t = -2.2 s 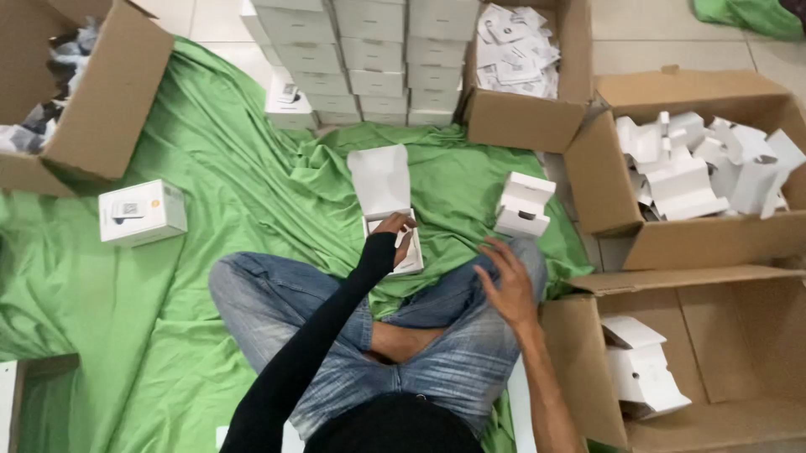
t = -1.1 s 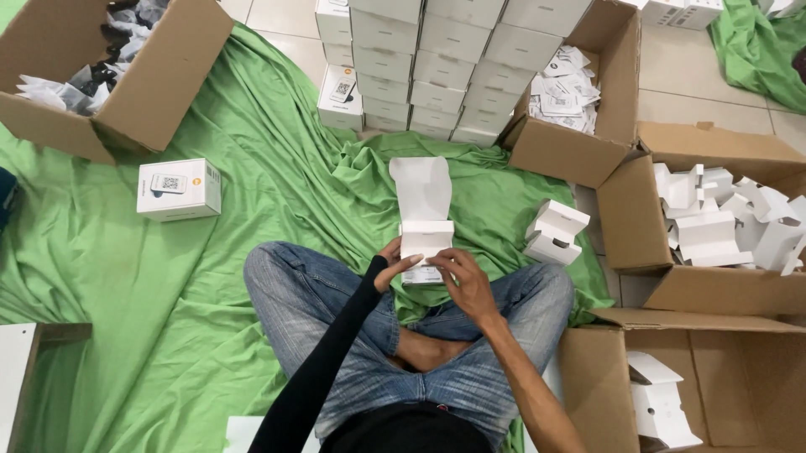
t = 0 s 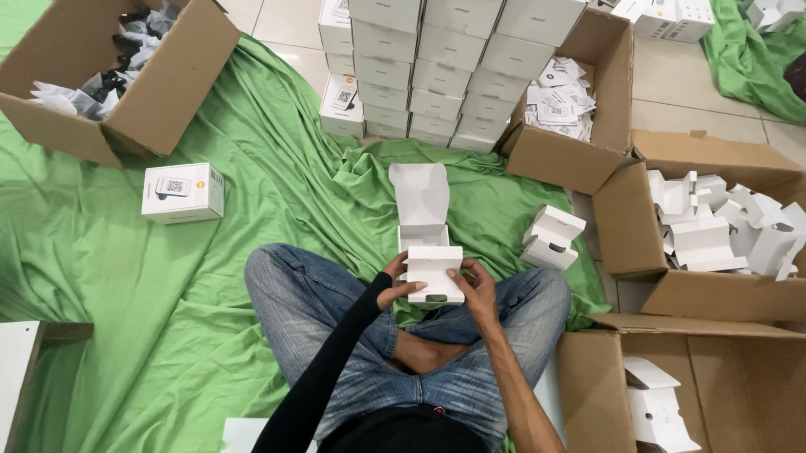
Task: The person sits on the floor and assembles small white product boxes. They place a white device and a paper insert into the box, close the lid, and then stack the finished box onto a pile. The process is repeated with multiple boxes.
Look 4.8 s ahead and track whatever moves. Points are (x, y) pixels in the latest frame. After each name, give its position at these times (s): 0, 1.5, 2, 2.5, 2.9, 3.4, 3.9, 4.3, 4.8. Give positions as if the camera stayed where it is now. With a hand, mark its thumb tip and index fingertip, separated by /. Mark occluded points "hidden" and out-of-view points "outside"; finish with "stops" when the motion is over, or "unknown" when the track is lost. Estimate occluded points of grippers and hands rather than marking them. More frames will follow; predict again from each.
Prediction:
white cardboard insert with slot: (435, 276) (476, 262) (491, 298) (573, 233) (556, 232) (550, 232) stops
white paper leaflet: hidden (423, 245) (423, 245) (423, 251) (424, 256) (425, 260) (422, 260) (422, 261) (430, 268)
left hand: (420, 284)/(410, 250) (449, 273)/(452, 244) (486, 276)/(488, 257) (560, 217)/(575, 204) (543, 220)/(554, 207) (428, 241)/(427, 236) (428, 259)/(430, 245) (424, 281)/(433, 262) (423, 264)/(429, 257)
right hand: (448, 275)/(449, 267) (494, 281)/(500, 261) (510, 295)/(508, 293) (604, 233)/(613, 214) (580, 234)/(589, 212) (469, 253)/(469, 233) (443, 272)/(434, 250) (438, 276)/(432, 257) (433, 277)/(433, 259)

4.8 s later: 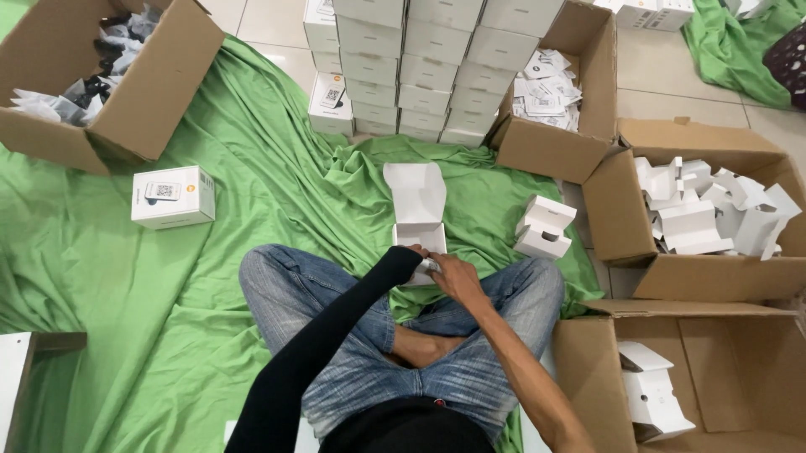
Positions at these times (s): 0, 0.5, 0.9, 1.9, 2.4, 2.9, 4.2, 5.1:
white product box: (418, 242) (418, 242) (418, 242) (418, 242) (418, 242) (416, 238) (415, 245) (411, 225)
white paper leaflet: (428, 264) (430, 261) (433, 259) (457, 251) (566, 104) hidden hidden hidden
left hand: (421, 260)/(426, 254) (414, 266)/(419, 257) (414, 268)/(423, 254) (446, 249)/(451, 247) (538, 128)/(521, 94) (378, 202)/(376, 195) (400, 249)/(391, 227) (396, 253)/(384, 237)
right hand: (431, 274)/(431, 255) (440, 274)/(445, 250) (432, 273)/(436, 260) (467, 253)/(460, 249) (576, 125)/(585, 110) (446, 206)/(439, 200) (433, 252)/(442, 229) (431, 255)/(438, 237)

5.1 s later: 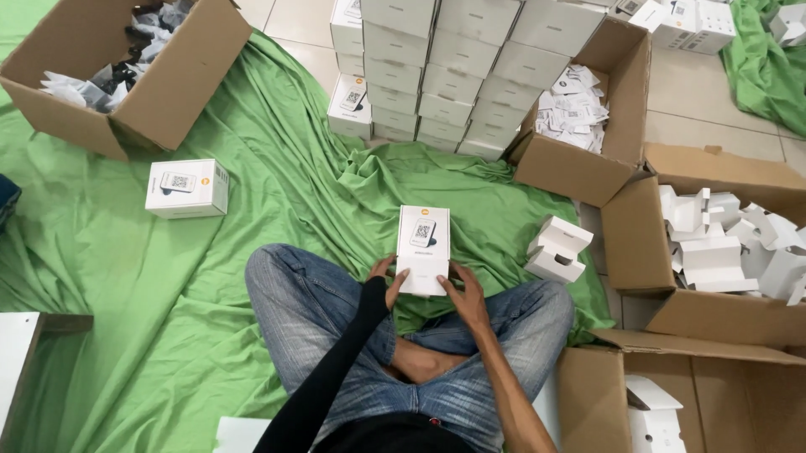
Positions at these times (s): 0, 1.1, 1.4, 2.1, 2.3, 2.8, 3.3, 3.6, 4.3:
white product box: (423, 249) (421, 266) (344, 185) outside stops
white product box: (186, 189) (186, 189) (186, 189) (186, 189) (186, 189) (194, 205) (390, 217) (414, 272) (415, 247)
left hand: (406, 275)/(394, 257) (397, 289)/(386, 269) (322, 214)/(323, 208) (294, 58)/(288, 46) (239, 128)/(220, 115) (176, 224)/(173, 227) (388, 251)/(375, 244) (400, 297)/(402, 297) (401, 275)/(402, 247)
right hand: (441, 280)/(449, 262) (444, 291)/(446, 279) (379, 219)/(381, 200) (334, 197)/(328, 181) (304, 204)/(298, 191) (223, 221)/(239, 201) (405, 231)/(423, 216) (437, 272)/(444, 258) (438, 257)/(440, 241)

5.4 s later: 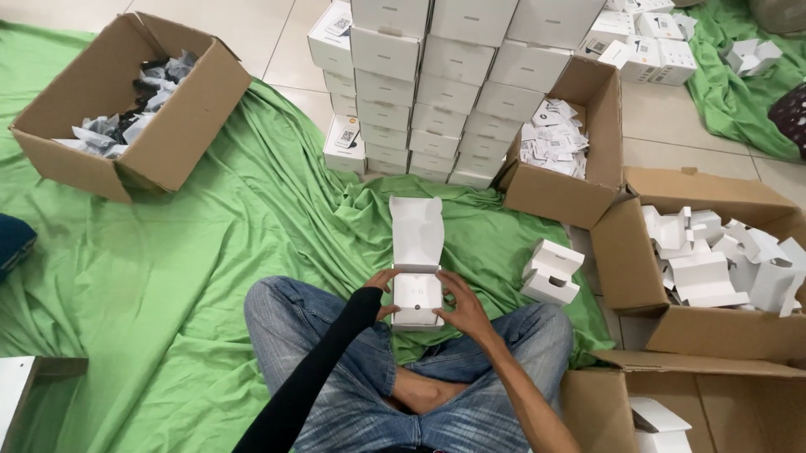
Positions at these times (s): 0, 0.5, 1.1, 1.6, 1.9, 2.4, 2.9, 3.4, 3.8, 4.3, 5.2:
white cardboard cover with round hole: (417, 293) (420, 288) (415, 284) (423, 266) (455, 283) (694, 423) outside outside stops
white cardboard insert with slot: hidden hidden hidden (420, 304) (420, 304) (420, 304) (420, 304) (420, 304) (420, 304) (422, 315) (433, 255)
left hand: (396, 311)/(397, 270) (398, 310)/(407, 275) (398, 299)/(403, 257) (398, 288)/(399, 242) (430, 291)/(433, 249) (670, 387)/(676, 357) (654, 434)/(694, 419) (530, 331)/(546, 317) (401, 299)/(407, 283) (405, 326)/(408, 318) (416, 289)/(419, 276)
right hand: (434, 313)/(436, 273) (433, 311)/(425, 274) (433, 305)/(431, 266) (443, 289)/(446, 252) (480, 308)/(489, 265) outside/(766, 431) outside (634, 401)/(651, 379) (449, 316)/(446, 297) (436, 330)/(433, 320) (457, 287)/(457, 272)

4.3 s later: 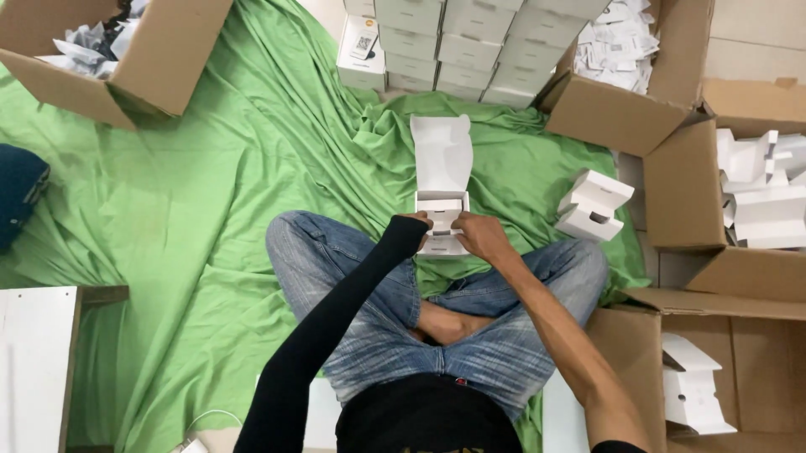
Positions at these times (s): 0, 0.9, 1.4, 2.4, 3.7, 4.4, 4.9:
white cardboard insert with slot: (442, 224) (455, 160) (437, 209) (594, 179) (587, 188) stops
left hand: (425, 235)/(428, 227) (436, 197)/(440, 183) (423, 226)/(424, 217) (571, 197)/(579, 189) (562, 190)/(559, 151) (436, 207)/(435, 203) (433, 212)/(439, 200)
right hand: (456, 238)/(453, 229) (480, 194)/(481, 178) (446, 177)/(467, 123) (606, 213)/(610, 199) (610, 178)/(640, 156) (445, 212)/(442, 206) (447, 204)/(441, 197)

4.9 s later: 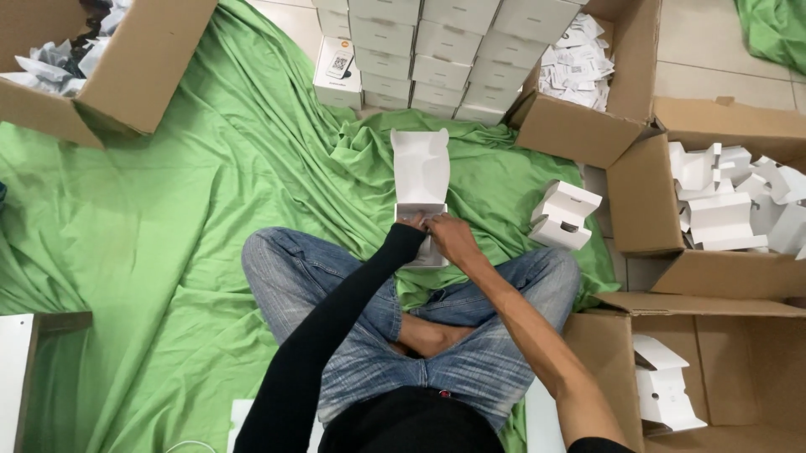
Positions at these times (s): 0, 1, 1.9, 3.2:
white paper leaflet: (424, 235) (436, 220) hidden hidden
left hand: (419, 240)/(425, 229) (426, 210)/(429, 203) (461, 121)/(439, 91) (401, 241)/(392, 229)
right hand: (434, 233)/(428, 226) (448, 219)/(449, 206) (577, 139)/(582, 124) (445, 238)/(447, 227)

